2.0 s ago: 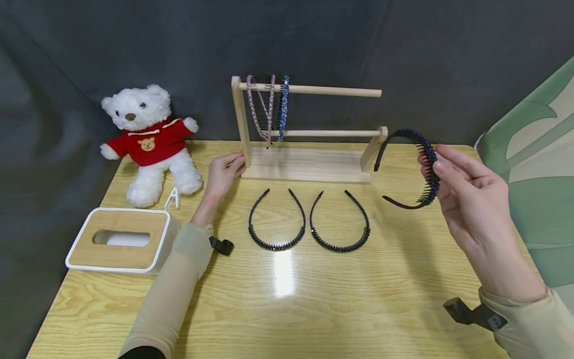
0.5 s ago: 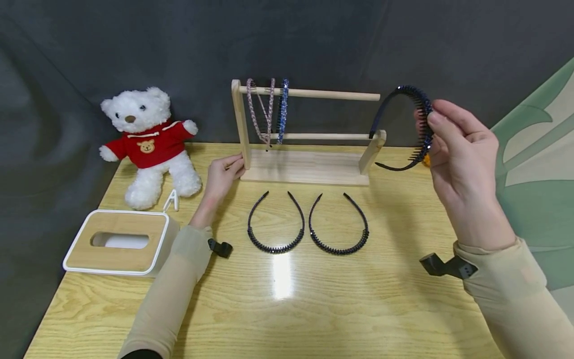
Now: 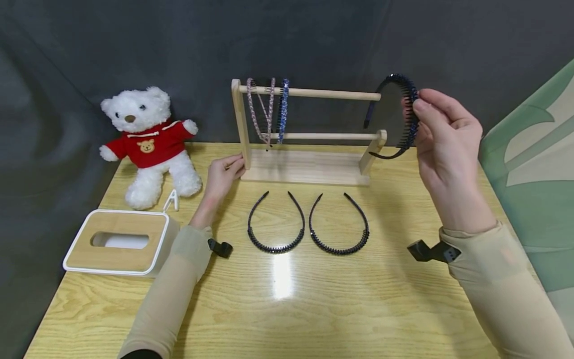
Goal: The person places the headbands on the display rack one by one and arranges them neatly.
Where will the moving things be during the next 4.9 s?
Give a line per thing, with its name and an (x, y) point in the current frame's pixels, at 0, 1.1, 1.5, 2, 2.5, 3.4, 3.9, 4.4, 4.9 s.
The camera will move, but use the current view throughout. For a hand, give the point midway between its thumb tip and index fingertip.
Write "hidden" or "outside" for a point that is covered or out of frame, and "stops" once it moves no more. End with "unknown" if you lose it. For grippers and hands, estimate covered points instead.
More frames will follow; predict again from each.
dark beaded toothed headband: (412, 98) (374, 96) (355, 96) (334, 99) (317, 101) (302, 105) (302, 106) (300, 104) (299, 102)
right hand: (424, 97) (383, 94) (365, 94) (343, 95) (328, 95) (313, 92) (309, 92) stops

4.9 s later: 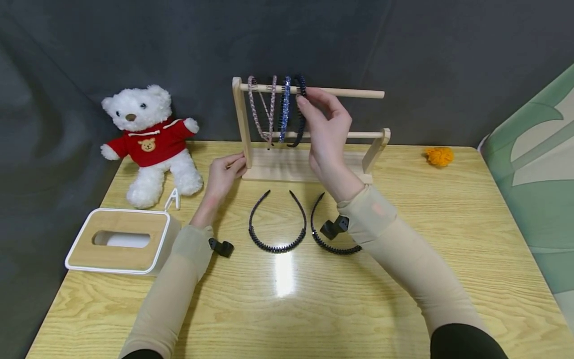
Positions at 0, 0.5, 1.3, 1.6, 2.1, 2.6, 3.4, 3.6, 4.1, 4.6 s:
right hand: (308, 92) (314, 88) (343, 127) (352, 155) (352, 216) (346, 241) (341, 250) (340, 251) (341, 251) (345, 247)

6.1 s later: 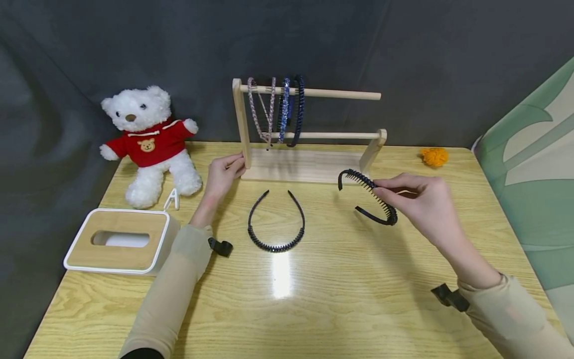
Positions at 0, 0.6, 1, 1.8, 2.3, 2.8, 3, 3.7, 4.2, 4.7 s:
dark beaded toothed headband: (373, 186) (391, 169) (401, 156) (419, 135) (425, 119) (427, 108) (427, 103) (414, 95) (398, 93) (381, 92)
right hand: (381, 189) (396, 167) (406, 152) (423, 127) (430, 111) (432, 99) (432, 94) (419, 82) (402, 77) (382, 73)

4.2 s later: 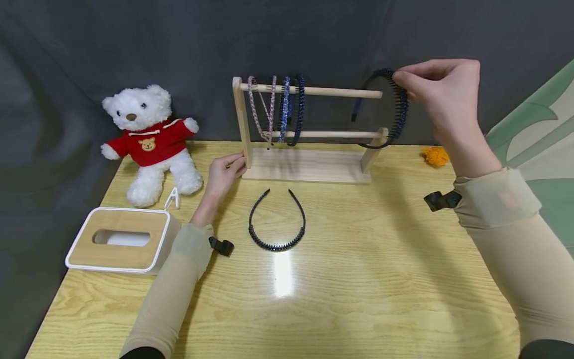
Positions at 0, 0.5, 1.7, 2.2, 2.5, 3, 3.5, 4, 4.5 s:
dark beaded toothed headband: (400, 91) (383, 90) (343, 96) (330, 99) (326, 100) (323, 100) (320, 102) (315, 102) (315, 102)
right hand: (404, 74) (384, 71) (340, 72) (327, 72) (323, 72) stops

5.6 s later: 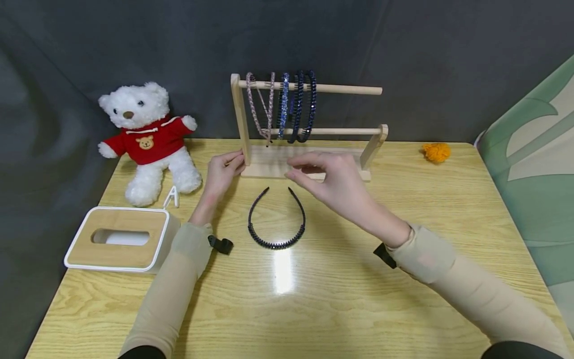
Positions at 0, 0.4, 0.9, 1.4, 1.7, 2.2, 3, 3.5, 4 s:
dark beaded toothed headband: (276, 246) (276, 246) (276, 246) (276, 246) (276, 246) (276, 245) (276, 245) (277, 230) (283, 215)
right hand: (294, 169) (286, 198) (280, 227) (277, 239) (277, 241) (279, 247) (280, 248) (279, 231) (287, 217)

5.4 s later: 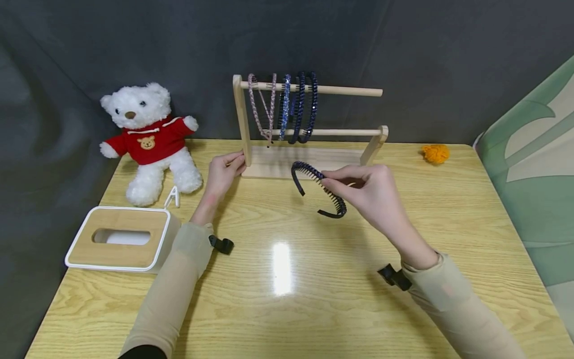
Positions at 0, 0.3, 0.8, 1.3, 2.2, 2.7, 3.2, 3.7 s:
dark beaded toothed headband: (323, 181) (332, 174) (356, 161) (378, 147) (413, 122) (428, 108) (432, 97) (427, 90)
right hand: (329, 180) (338, 173) (360, 160) (383, 144) (422, 117) (437, 103) (442, 91) (437, 81)

